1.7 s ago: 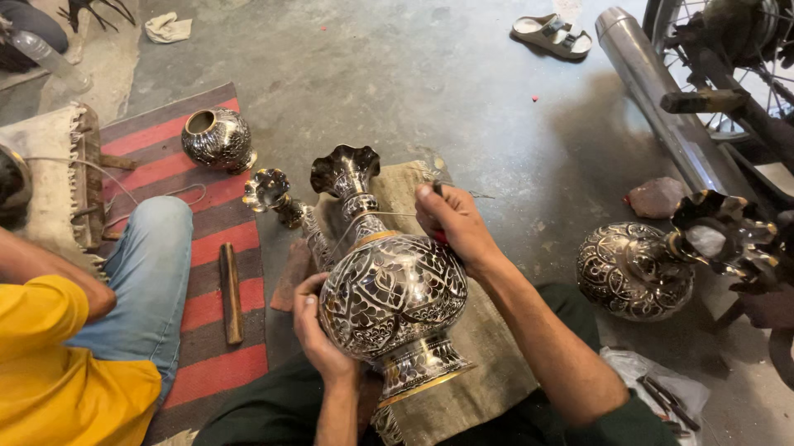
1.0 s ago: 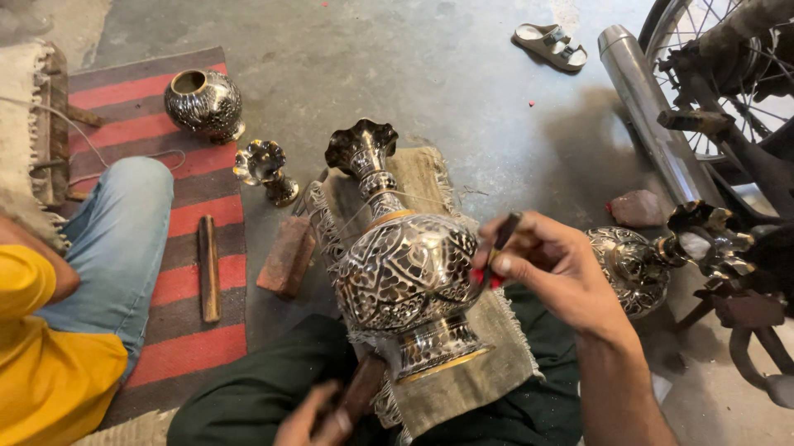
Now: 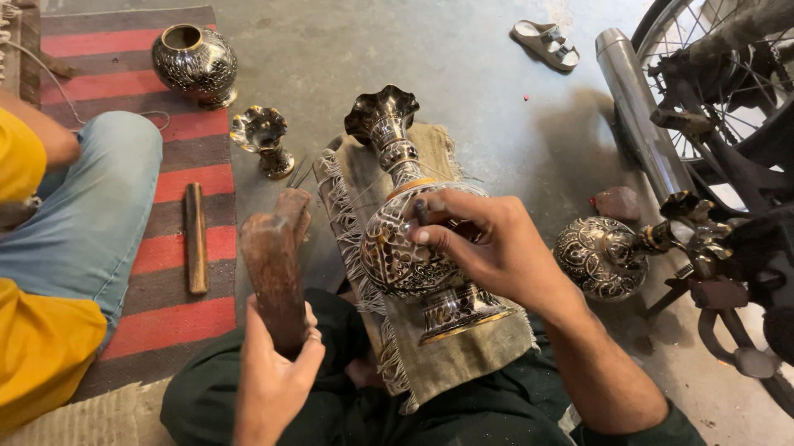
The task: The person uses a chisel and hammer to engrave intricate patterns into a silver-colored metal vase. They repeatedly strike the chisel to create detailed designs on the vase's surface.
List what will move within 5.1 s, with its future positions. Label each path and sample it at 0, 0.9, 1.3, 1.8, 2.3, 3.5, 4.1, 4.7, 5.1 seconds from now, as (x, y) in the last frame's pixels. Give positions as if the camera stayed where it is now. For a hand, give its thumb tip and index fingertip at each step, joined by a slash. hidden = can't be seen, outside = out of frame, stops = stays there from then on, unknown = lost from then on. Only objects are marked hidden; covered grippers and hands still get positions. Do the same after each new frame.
dark wooden mallet stick: (278, 295) (301, 236) (301, 241) (311, 225) (297, 232) (282, 202) (297, 187) (298, 198) (261, 241)
left hand: (315, 330)/(292, 301) (291, 287)/(277, 195) (291, 281)/(299, 187) (294, 278)/(307, 190) (287, 263)/(290, 180) (295, 236)/(290, 161) (293, 238)/(272, 155) (299, 236)/(281, 153) (277, 282)/(245, 219)
right hand: (416, 237)/(411, 214) (419, 239)/(417, 210) (420, 242)/(423, 227) (419, 241)/(416, 213) (418, 242)/(410, 220) (423, 237)/(413, 213) (421, 224)/(411, 191) (417, 225)/(409, 198) (431, 236)/(425, 236)

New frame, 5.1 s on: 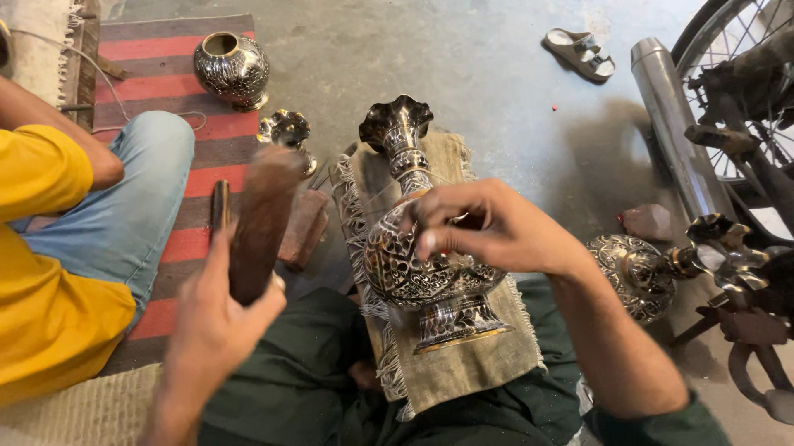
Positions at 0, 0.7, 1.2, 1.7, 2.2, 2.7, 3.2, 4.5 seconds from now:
small metal chisel: (417, 228) (404, 240) (404, 240) (408, 239) (403, 236) (404, 237) (401, 232) (578, 172)
dark wooden mallet stick: (257, 242) (299, 296) (307, 278) (317, 280) (310, 271) (283, 264) (308, 260) (324, 354)
left hand: (276, 282)/(249, 219) (315, 335)/(278, 281) (306, 317)/(276, 246) (295, 314)/(276, 244) (297, 305)/(274, 242) (297, 303)/(282, 234) (288, 300)/(278, 228) (328, 400)/(314, 345)
right hand: (420, 247)/(416, 247) (417, 264)/(392, 233) (416, 265)/(396, 238) (418, 266)/(401, 249) (418, 267)/(394, 242) (420, 267)/(398, 242) (414, 257)/(401, 243) (569, 180)/(566, 165)

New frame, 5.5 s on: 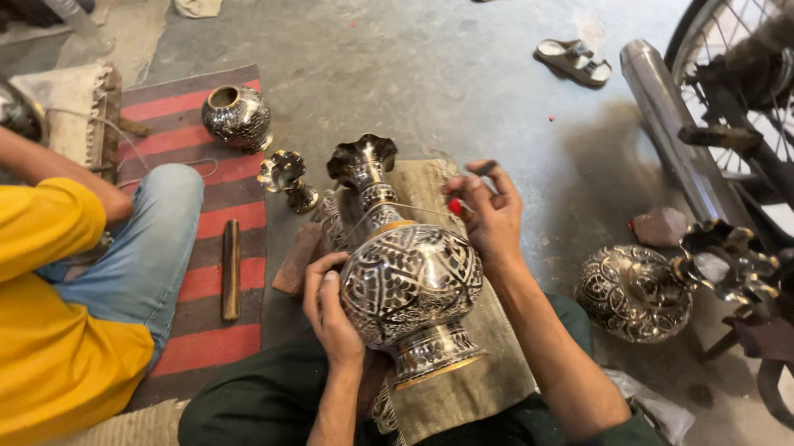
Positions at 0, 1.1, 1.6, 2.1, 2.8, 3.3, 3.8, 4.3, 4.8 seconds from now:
large engraved metal vase with fluted mouth: (407, 274) (385, 285) stops
small metal chisel: (479, 172) (378, 276) (381, 272) (384, 280) (379, 281) (377, 280) (380, 276) (383, 270) (369, 268)
dark wooden mallet stick: (372, 384) (275, 344) (227, 296) (246, 316) (250, 315) (259, 303) (245, 298) (246, 289) (242, 298)
left hand: (329, 275)/(342, 256) (293, 383)/(265, 325) (253, 339)/(210, 251) (246, 344)/(258, 259) (251, 343)/(235, 266) (251, 338)/(243, 263) (245, 317)/(242, 248) (254, 311)/(261, 240) (247, 328)/(249, 254)
right hand: (476, 176)/(475, 166) (379, 295)/(371, 263) (382, 294)/(378, 264) (383, 293)/(376, 268) (382, 299)/(368, 274) (381, 299)/(368, 277) (382, 294)/(368, 274) (379, 285)/(372, 258) (369, 285)/(360, 276)

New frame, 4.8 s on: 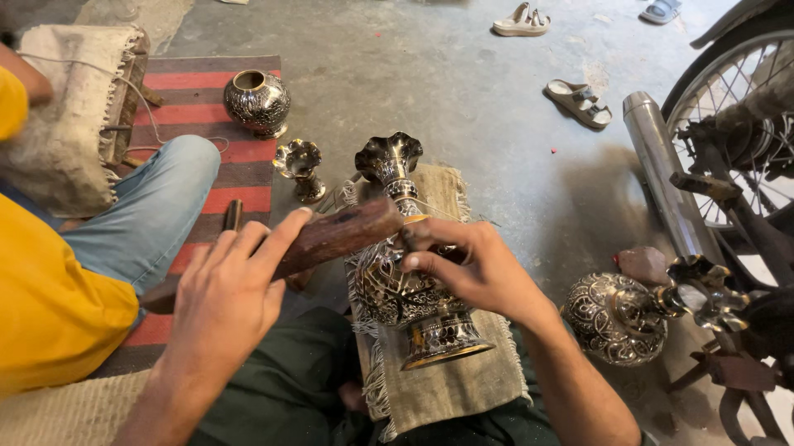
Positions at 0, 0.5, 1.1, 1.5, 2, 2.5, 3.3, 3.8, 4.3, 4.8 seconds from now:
small metal chisel: (408, 243) (415, 238) (412, 238) (412, 241) (412, 241) (411, 241) (411, 238) (419, 224) (410, 231) (429, 233)
dark wooden mallet stick: (288, 253) (291, 261) (309, 245) (300, 246) (293, 231) (298, 243) (302, 226) (294, 220) (300, 208) (293, 249)
left hand: (279, 286)/(299, 214) (298, 303)/(282, 236) (297, 284)/(312, 206) (290, 283)/(303, 205) (300, 269)/(283, 194) (292, 269)/(304, 207) (303, 254)/(299, 189) (300, 253)/(286, 181) (297, 256)/(291, 176) (288, 285)/(283, 217)
right hand: (407, 258)/(399, 249) (413, 254)/(406, 243) (412, 256)/(402, 231) (412, 256)/(402, 236) (412, 257)/(400, 232) (412, 256)/(403, 242) (410, 254)/(401, 243) (415, 242)/(408, 234) (405, 248)/(400, 241) (425, 246)/(427, 248)

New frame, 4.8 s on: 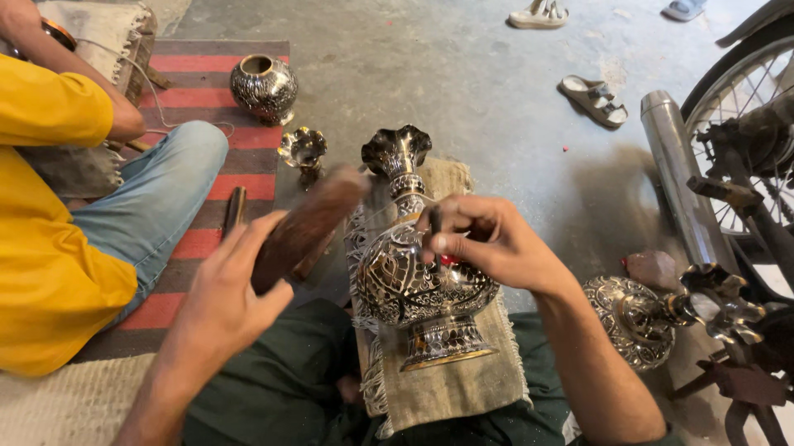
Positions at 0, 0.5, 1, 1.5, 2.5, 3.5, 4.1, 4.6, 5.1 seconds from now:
small metal chisel: (435, 230) (423, 246) (423, 247) (422, 253) (424, 250) (421, 246) (420, 236) (407, 243) (485, 207)
dark wooden mallet stick: (293, 242) (323, 292) (357, 266) (416, 286) (449, 259) (460, 217) (340, 214) (431, 229) (310, 309)
left hand: (287, 278)/(283, 209) (314, 334)/(289, 280) (305, 301)/(272, 216) (292, 302)/(316, 222) (306, 295)/(317, 222) (308, 276)/(291, 195) (297, 271)/(273, 197) (290, 276)/(288, 198) (293, 356)/(269, 301)
right hand: (430, 244)/(432, 246) (423, 265)/(413, 243) (427, 267)/(413, 234) (424, 269)/(415, 249) (426, 270)/(411, 251) (428, 268)/(414, 253) (422, 255)/(405, 229) (414, 265)/(397, 242) (471, 223)/(471, 228)

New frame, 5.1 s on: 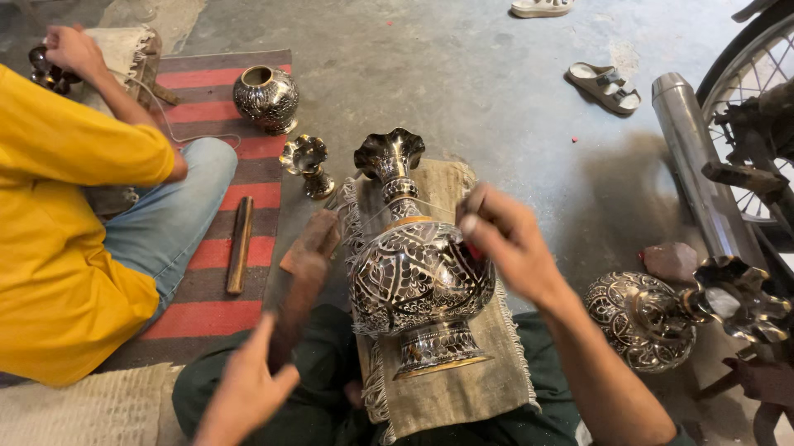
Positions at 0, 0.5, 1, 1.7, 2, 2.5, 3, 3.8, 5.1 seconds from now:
small metal chisel: (469, 211) (511, 182) (479, 215) (503, 219) (514, 231) (412, 236) (413, 233) (414, 237) (411, 241)
dark wooden mallet stick: (292, 322) (348, 379) (348, 379) (348, 379) (348, 379) (292, 354) (251, 263) (211, 249) (214, 238)
left hand: (293, 365)/(268, 311) (326, 340)/(317, 308) (362, 225)/(380, 210) (399, 303)/(364, 229) (322, 337)/(316, 308) (321, 392)/(312, 362) (281, 317)/(266, 262) (288, 279)/(295, 191) (286, 261)/(292, 188)
right hand: (454, 228)/(457, 232) (488, 184)/(504, 192) (463, 208)/(467, 226) (496, 215)/(487, 211) (512, 230)/(498, 216) (412, 259)/(419, 258) (409, 251)/(399, 225) (408, 257)/(405, 234) (408, 260)/(404, 245)

